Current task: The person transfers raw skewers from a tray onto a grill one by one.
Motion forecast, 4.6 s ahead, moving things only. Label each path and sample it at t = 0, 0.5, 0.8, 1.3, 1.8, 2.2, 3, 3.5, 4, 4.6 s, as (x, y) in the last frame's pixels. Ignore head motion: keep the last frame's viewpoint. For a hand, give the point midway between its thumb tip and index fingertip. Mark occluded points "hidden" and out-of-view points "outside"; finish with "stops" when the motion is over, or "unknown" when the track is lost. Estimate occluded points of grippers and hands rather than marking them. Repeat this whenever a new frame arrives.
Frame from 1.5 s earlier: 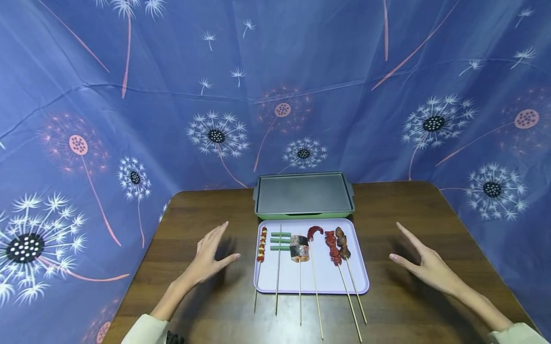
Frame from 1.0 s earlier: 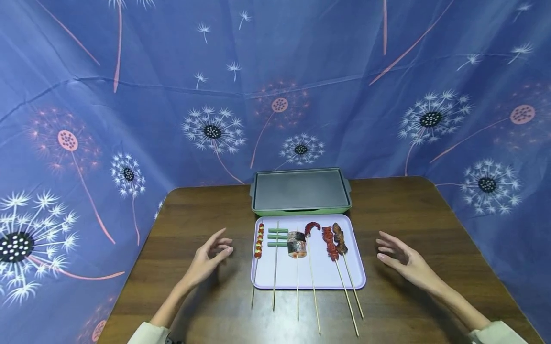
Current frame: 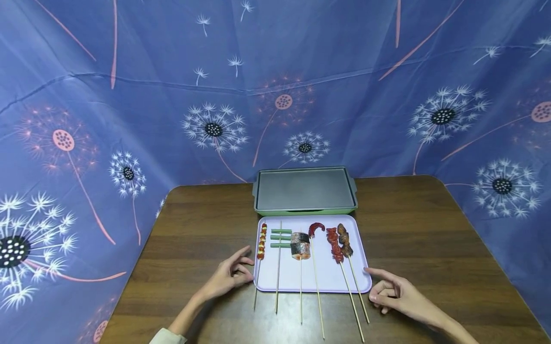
brown meat skewer: (346, 247) (346, 247) (346, 248) (347, 245) (351, 243) (363, 234) (359, 192) (347, 187) (344, 185) (344, 184)
right hand: (374, 287) (371, 297) (368, 298) (367, 296) (370, 292) (382, 285) (377, 235) (362, 220) (361, 219) (380, 277)

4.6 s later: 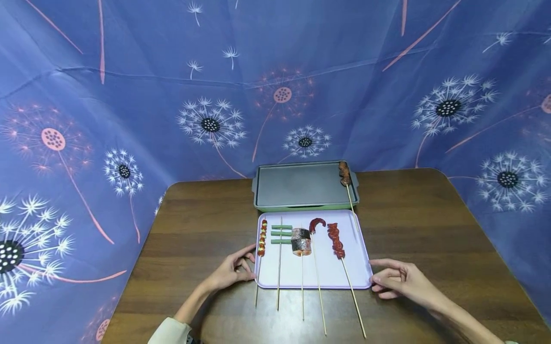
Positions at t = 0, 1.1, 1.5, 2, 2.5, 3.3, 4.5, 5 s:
red meat skewer: (338, 249) (336, 244) (336, 242) (336, 242) (338, 241) (338, 228) (327, 184) (331, 181)
right hand: (382, 275) (357, 299) (356, 298) (357, 298) (360, 297) (364, 288) (341, 217) (343, 214)

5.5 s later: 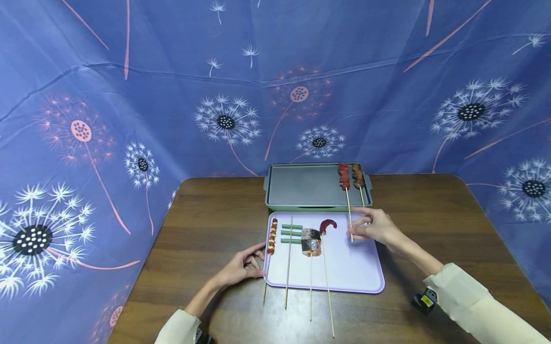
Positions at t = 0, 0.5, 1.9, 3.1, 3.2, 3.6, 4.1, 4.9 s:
curled octopus tentacle skewer: (323, 230) (323, 230) (323, 230) (326, 227) (326, 226) (323, 224) (315, 224) (319, 203)
right hand: (356, 222) (363, 226) (337, 313) (337, 306) (338, 306) (339, 308) (343, 310) (346, 289)

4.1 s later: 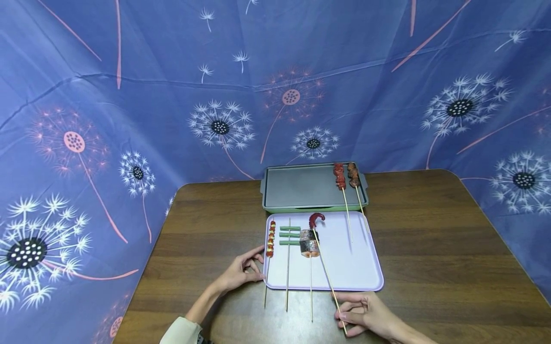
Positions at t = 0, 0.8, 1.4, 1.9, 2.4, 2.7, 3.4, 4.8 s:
curled octopus tentacle skewer: (313, 225) (315, 203) (317, 181) (320, 174) stops
right hand: (343, 309) (345, 288) (340, 250) (336, 234) (336, 229) (334, 227) (343, 234) (316, 306)

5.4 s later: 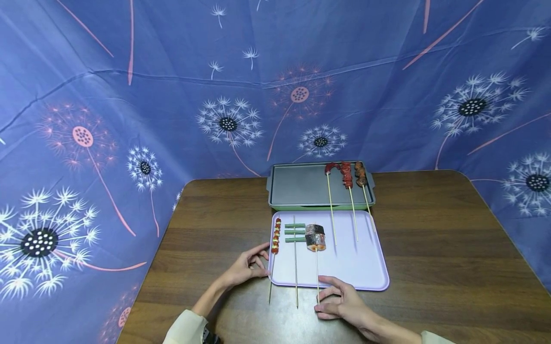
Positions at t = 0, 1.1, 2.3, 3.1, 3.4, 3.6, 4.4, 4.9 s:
silver fish chunk skewer: (315, 239) (319, 236) (311, 217) (314, 194) (315, 186) (315, 180) stops
right hand: (324, 296) (329, 289) (327, 276) (325, 242) (325, 229) (324, 219) (325, 218) (330, 226)

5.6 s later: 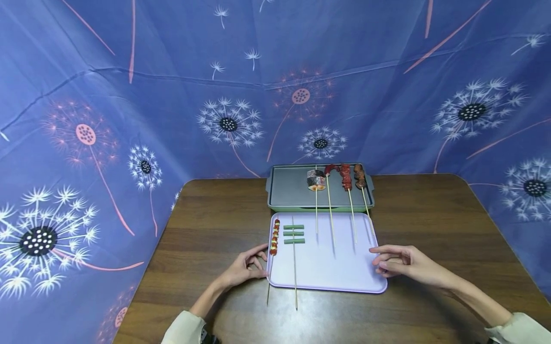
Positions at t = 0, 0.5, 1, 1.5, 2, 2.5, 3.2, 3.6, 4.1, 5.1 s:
red and yellow sausage skewer: (275, 242) (275, 242) (275, 242) (275, 242) (277, 241) (275, 241) (258, 231) (259, 212) (272, 197) (278, 188)
left hand: (272, 262) (271, 263) (271, 280) (276, 285) (276, 285) (272, 287) (261, 274) (264, 253) (277, 237) (282, 223)

